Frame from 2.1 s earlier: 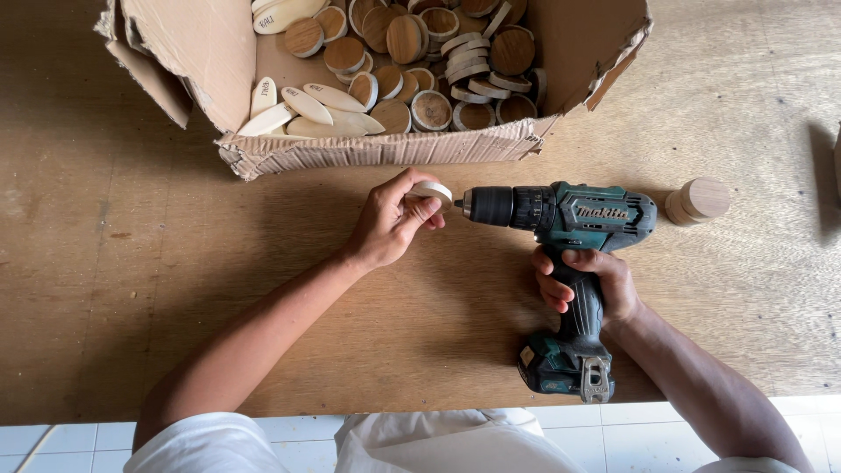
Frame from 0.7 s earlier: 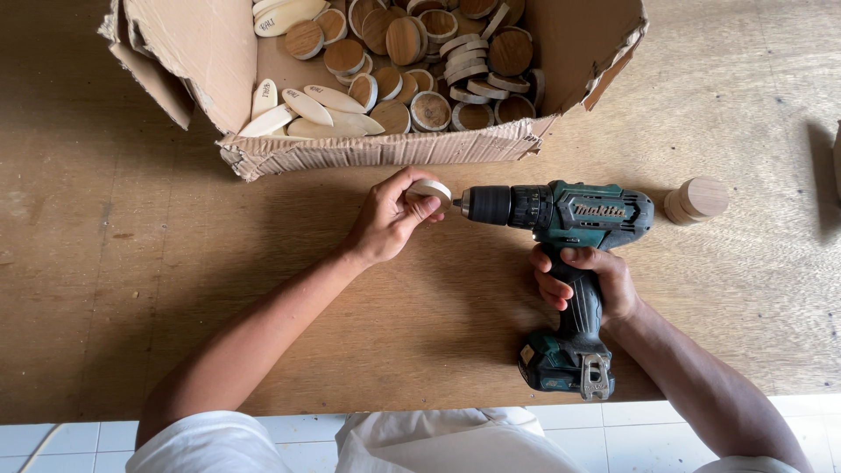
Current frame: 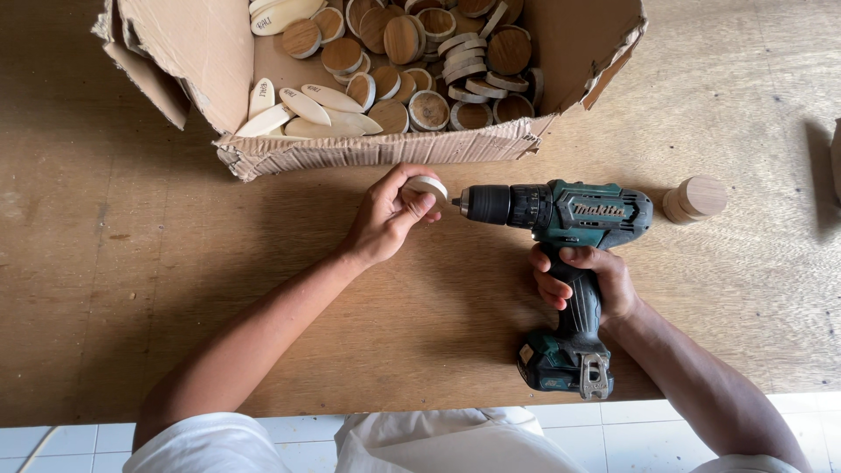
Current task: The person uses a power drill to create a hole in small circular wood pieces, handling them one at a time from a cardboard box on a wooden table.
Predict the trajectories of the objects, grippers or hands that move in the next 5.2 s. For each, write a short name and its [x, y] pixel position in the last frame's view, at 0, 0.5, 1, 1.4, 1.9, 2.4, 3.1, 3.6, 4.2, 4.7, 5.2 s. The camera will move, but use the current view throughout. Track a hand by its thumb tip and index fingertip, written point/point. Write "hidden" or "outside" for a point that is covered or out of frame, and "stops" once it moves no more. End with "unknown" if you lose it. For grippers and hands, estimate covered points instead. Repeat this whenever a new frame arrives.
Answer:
left hand: [430, 196]/[436, 180] [447, 219]/[449, 174] [447, 229]/[447, 170] [443, 210]/[453, 188] [431, 193]/[453, 193] [427, 185]/[451, 196] [430, 189]/[453, 191] [429, 191]/[453, 192] [429, 193]/[451, 193] [435, 190]/[449, 190] [439, 197]/[446, 199]

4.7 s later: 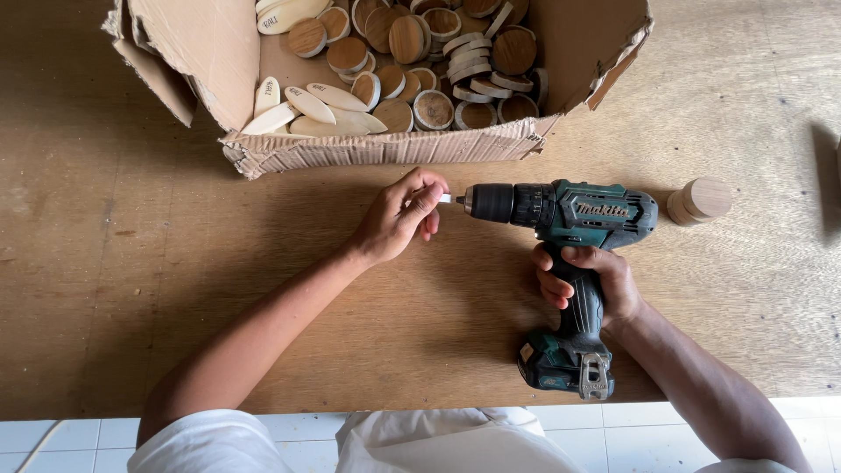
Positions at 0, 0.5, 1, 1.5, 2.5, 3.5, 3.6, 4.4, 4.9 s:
Makita cordless drill: [577, 248] [578, 248] [576, 248] [578, 248] [578, 242] [590, 273] [590, 274] [571, 297] [574, 292]
round wooden disc: [440, 198] [438, 200] [438, 201] [437, 200] [436, 181] [737, 208] hidden hidden hidden
left hand: [438, 189]/[452, 189] [443, 196]/[449, 198] [441, 194]/[448, 198] [435, 182]/[442, 199] [459, 192]/[457, 160] [699, 224]/[756, 194] [693, 223]/[747, 195] [710, 213]/[718, 205] [729, 235]/[769, 195]
right hand: [569, 257]/[547, 255] [570, 257]/[547, 257] [567, 258]/[545, 259] [575, 257]/[540, 251] [572, 246]/[538, 248] [567, 252]/[542, 236] [564, 250]/[540, 233] [551, 264]/[531, 245] [557, 263]/[533, 245]

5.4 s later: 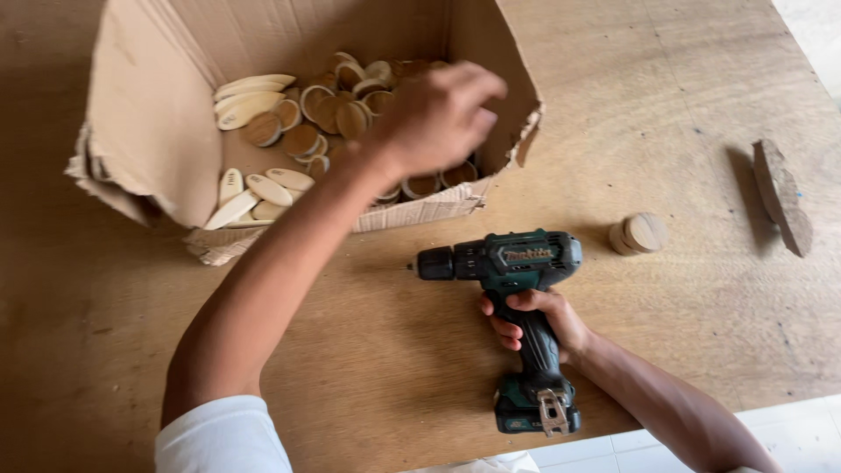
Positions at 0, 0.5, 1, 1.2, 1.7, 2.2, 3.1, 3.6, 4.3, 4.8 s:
round wooden disc: hidden hidden hidden hidden [379, 140] [384, 259] [385, 263] stops
left hand: [489, 108]/[505, 95] [347, 110]/[378, 78] [356, 138]/[382, 102] [366, 126]/[372, 107] [380, 144]/[371, 147] [382, 259]/[377, 259] [380, 266]/[382, 262] stops
right hand: [510, 302]/[491, 304] [504, 295]/[484, 300] [505, 292]/[487, 299] [504, 295]/[486, 300] [506, 300]/[487, 302] [510, 302]/[479, 291] [515, 304]/[484, 293] [514, 304]/[483, 294] [514, 305]/[489, 303] [512, 301]/[491, 304]

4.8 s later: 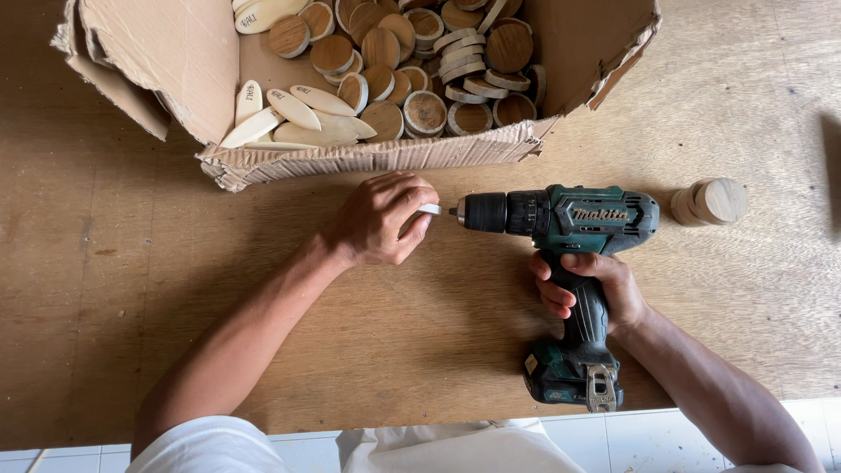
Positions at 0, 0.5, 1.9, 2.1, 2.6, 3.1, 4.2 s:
left hand: [429, 214]/[434, 206] [434, 213]/[439, 207] [431, 209]/[442, 193] [431, 207]/[443, 194] [436, 202]/[446, 185] stops

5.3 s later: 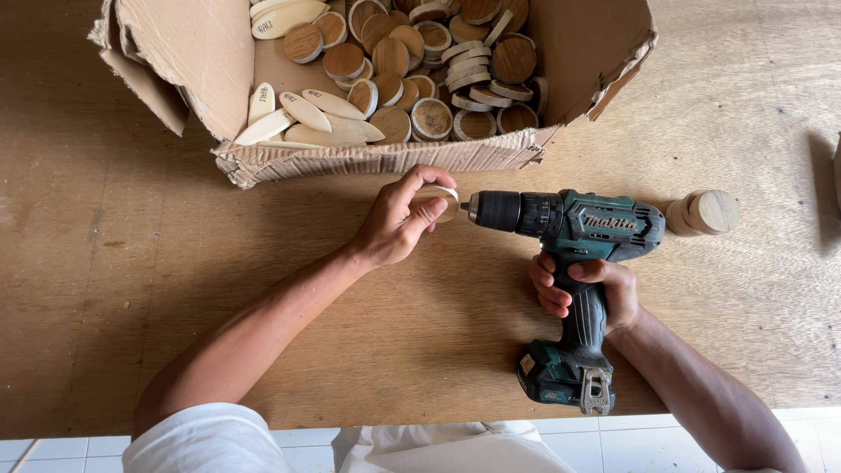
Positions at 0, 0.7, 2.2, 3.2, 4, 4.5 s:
left hand: [444, 199]/[453, 184] [443, 199]/[451, 184] [443, 198]/[455, 187] [443, 207]/[446, 205] stops

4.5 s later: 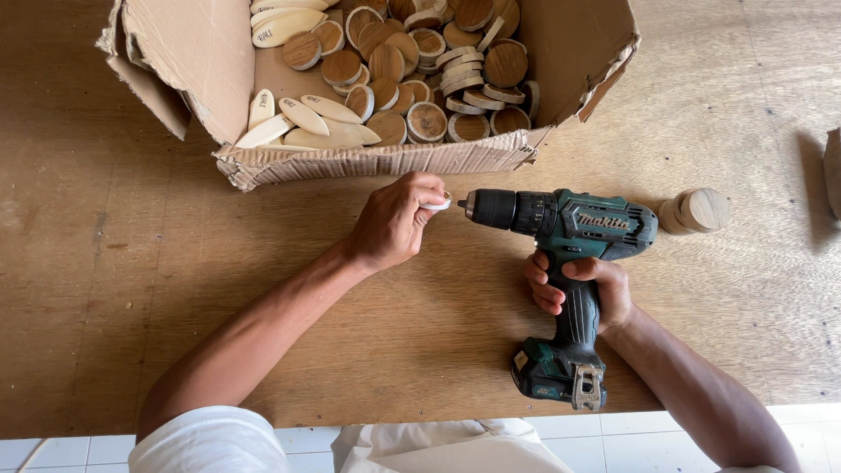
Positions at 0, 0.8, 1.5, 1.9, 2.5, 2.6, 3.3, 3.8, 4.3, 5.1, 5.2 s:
left hand: [436, 204]/[441, 205] [441, 206]/[449, 193] [427, 190]/[432, 182] [428, 192]/[433, 184] [430, 192]/[436, 180] [431, 194]/[434, 181] [430, 191]/[436, 178] [430, 193]/[438, 182] [436, 198]/[442, 190] stops

